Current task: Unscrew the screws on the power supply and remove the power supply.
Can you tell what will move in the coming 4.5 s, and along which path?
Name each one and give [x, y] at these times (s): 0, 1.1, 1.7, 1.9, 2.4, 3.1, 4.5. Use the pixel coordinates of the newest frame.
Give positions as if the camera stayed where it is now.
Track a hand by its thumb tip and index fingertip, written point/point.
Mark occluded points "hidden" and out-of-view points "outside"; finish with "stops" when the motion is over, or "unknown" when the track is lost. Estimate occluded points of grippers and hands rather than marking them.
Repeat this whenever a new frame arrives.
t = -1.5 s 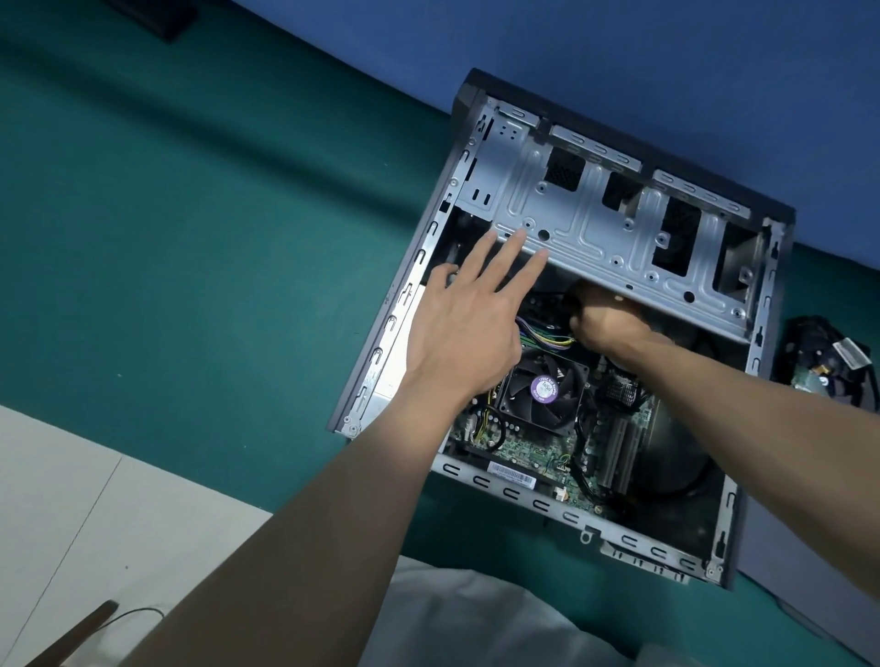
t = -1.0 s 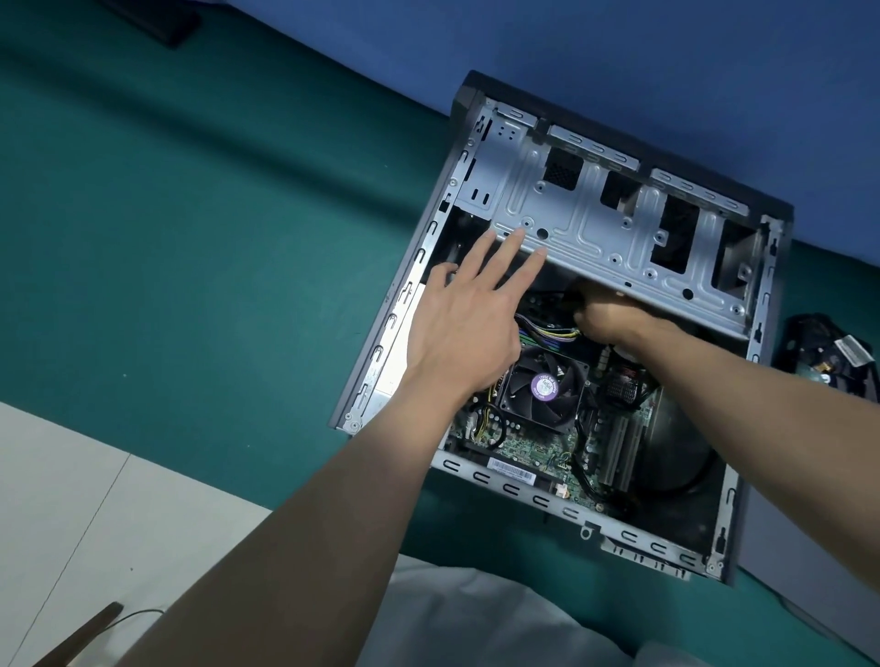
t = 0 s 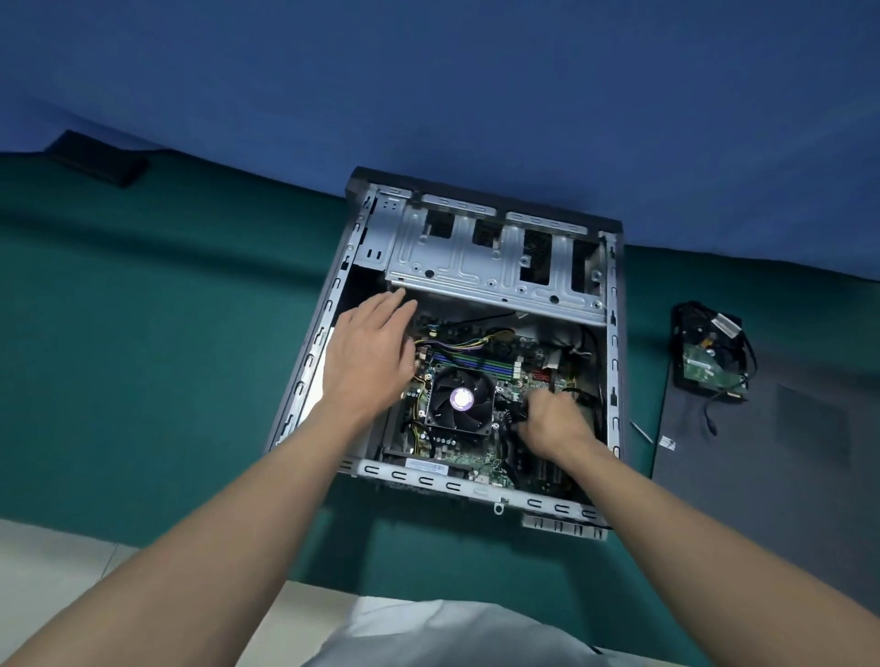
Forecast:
black cable bundle: [517, 433] [862, 343] [778, 439] [763, 409] [752, 359] [762, 370] [762, 370]
yellow-handled screwdriver: [637, 428] [637, 428] [637, 428] [637, 428] [637, 428] [621, 393] [478, 440]
left hand: [409, 338]/[409, 296] [750, 344]/[719, 345] [656, 351]/[625, 299] [639, 350]/[626, 291] [622, 362]/[618, 301] [628, 357]/[625, 298] [383, 458]/[389, 448]
right hand: [526, 424]/[524, 415] [751, 322]/[772, 307] [774, 399]/[764, 406] [760, 369]/[766, 380] [739, 332]/[772, 356] [630, 420]/[622, 390] [472, 435]/[467, 432]

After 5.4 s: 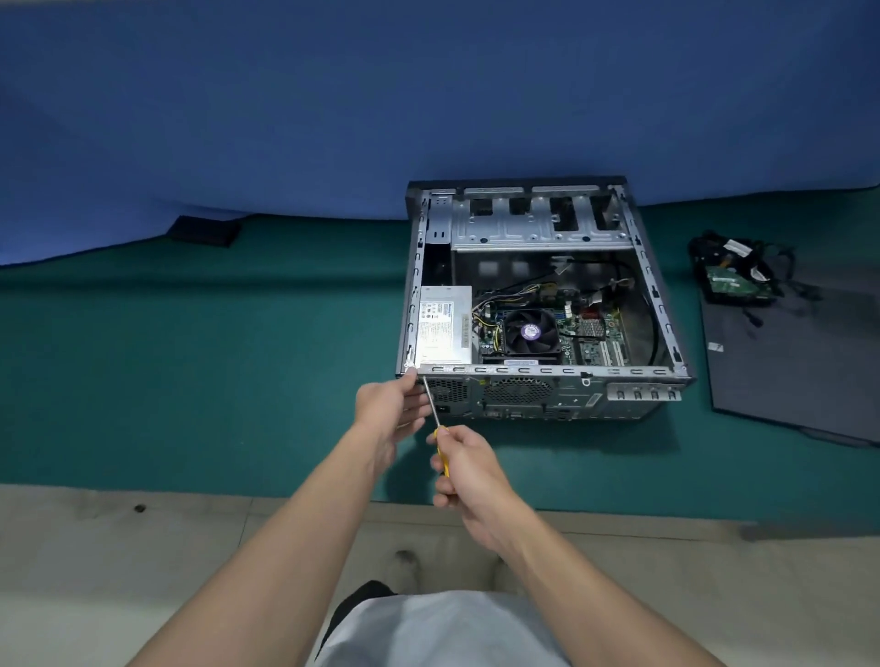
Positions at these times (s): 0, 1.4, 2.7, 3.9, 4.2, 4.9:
yellow-handled screwdriver: [440, 435] [409, 440] stops
left hand: [417, 372]/[428, 390] [419, 378]/[423, 387] [423, 398]/[421, 395] [420, 401]/[424, 388] [416, 399]/[416, 386] [423, 405]/[416, 391]
right hand: [440, 430]/[428, 442] [412, 429]/[394, 441] [403, 455]/[390, 465] [399, 471]/[394, 466] [400, 463]/[398, 466] [402, 473]/[405, 469]

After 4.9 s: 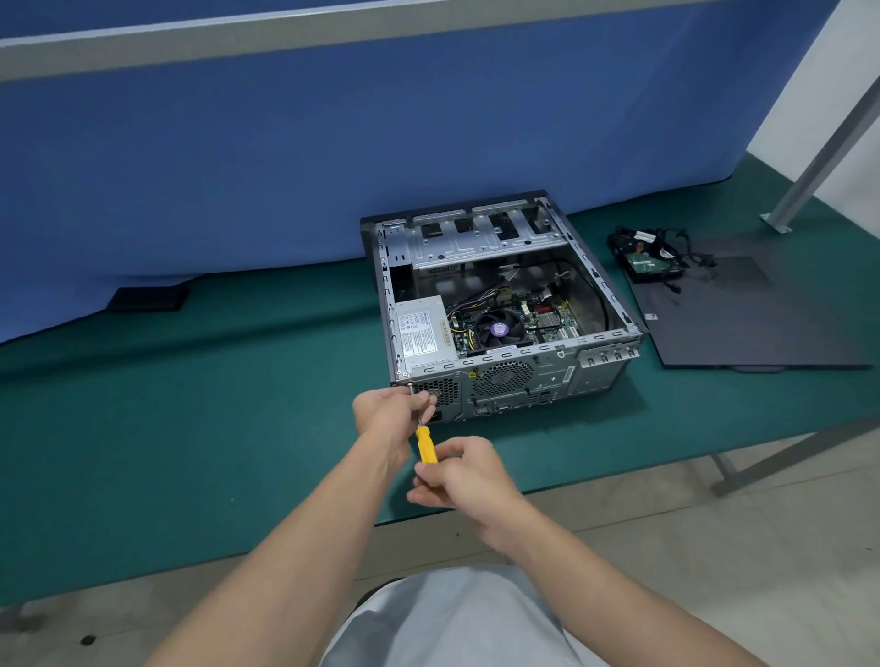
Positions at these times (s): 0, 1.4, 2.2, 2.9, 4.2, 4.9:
yellow-handled screwdriver: [424, 435] [422, 439] [423, 438] [422, 440] [432, 437] [558, 365]
small silver screw: [411, 388] [412, 387] [413, 386] [410, 387] [413, 384] [517, 367]
left hand: [422, 406]/[414, 393] [426, 398]/[412, 389] [417, 400]/[418, 394] [415, 397]/[414, 392] [416, 388]/[419, 391] [514, 368]/[517, 366]
right hand: [420, 468]/[422, 464] [415, 471]/[426, 459] [422, 457]/[415, 458] [418, 458]/[412, 465] [422, 449]/[428, 440] [524, 360]/[528, 370]

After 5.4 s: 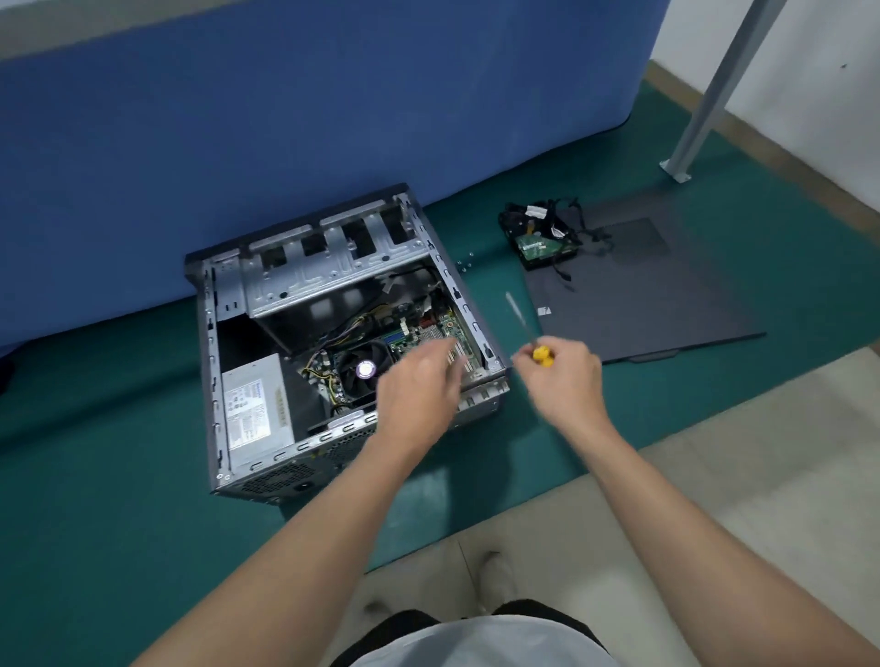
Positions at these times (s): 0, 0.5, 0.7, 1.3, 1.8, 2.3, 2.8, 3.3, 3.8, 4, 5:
yellow-handled screwdriver: [540, 352] [479, 279] [481, 271] [493, 268] [406, 356] [337, 503] [319, 534] [309, 532] [311, 503] [306, 500] [296, 545]
small silver screw: hidden hidden hidden hidden hidden [248, 477] [248, 477] [243, 477] [260, 472] [255, 478] [230, 529]
left hand: [465, 353]/[456, 342] [432, 339]/[417, 381] [431, 343]/[416, 380] [419, 344]/[415, 370] [314, 426]/[301, 415] [291, 442]/[313, 463] [297, 445]/[317, 464] [295, 445]/[314, 465] [298, 444]/[314, 466] [318, 473]/[316, 474] [304, 480]/[301, 475]
right hand: [521, 353]/[526, 373] [478, 284]/[483, 282] [479, 276]/[481, 277] [489, 273]/[500, 267] [400, 355]/[402, 348] [325, 503]/[322, 527] [314, 513]/[304, 539] [302, 507]/[299, 542] [313, 505]/[311, 536] [303, 496]/[304, 535] [297, 578]/[285, 588]

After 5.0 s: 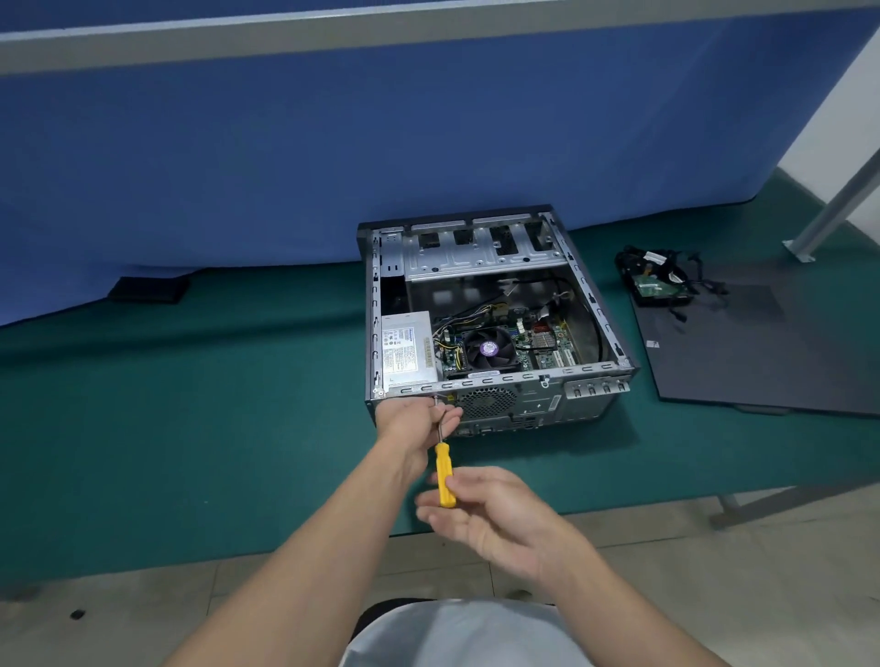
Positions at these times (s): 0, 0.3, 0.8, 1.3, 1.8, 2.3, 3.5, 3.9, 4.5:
right hand: [439, 481]/[428, 486] [432, 484]/[440, 483] [437, 492]/[447, 485] [441, 488]/[449, 488] [438, 481]/[437, 490] [444, 479]/[439, 488] [442, 478]/[439, 481] [437, 480]/[424, 483] [439, 485]/[437, 485]

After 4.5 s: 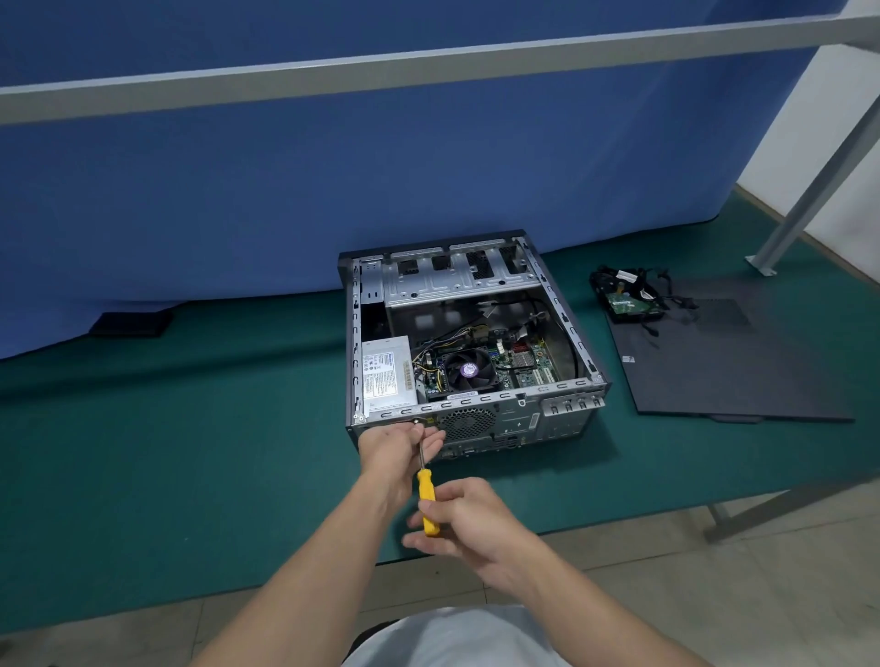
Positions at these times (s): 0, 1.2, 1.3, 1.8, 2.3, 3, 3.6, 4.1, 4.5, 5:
yellow-handled screwdriver: [425, 479] [426, 477] [427, 478] [431, 475] [430, 478] [434, 478] [522, 412] [553, 380] [626, 306] [576, 302]
small silver screw: [415, 422] [415, 422] [415, 422] [417, 423] [416, 423] [416, 425] [465, 405] [508, 388] hidden hidden
left hand: [421, 435]/[424, 430] [420, 432]/[423, 428] [418, 433]/[423, 428] [419, 431]/[425, 429] [420, 430]/[426, 429] [417, 425]/[420, 429] [445, 411]/[450, 418] [503, 389]/[507, 391] [521, 343]/[513, 356] [512, 369]/[505, 374]
right hand: [419, 507]/[418, 508] [423, 497]/[426, 497] [426, 498]/[418, 504] [425, 495]/[422, 500] [423, 502]/[428, 497] [431, 491]/[438, 486] [484, 407]/[485, 412] [509, 387]/[510, 388] [607, 314]/[609, 321] [581, 309]/[582, 309]

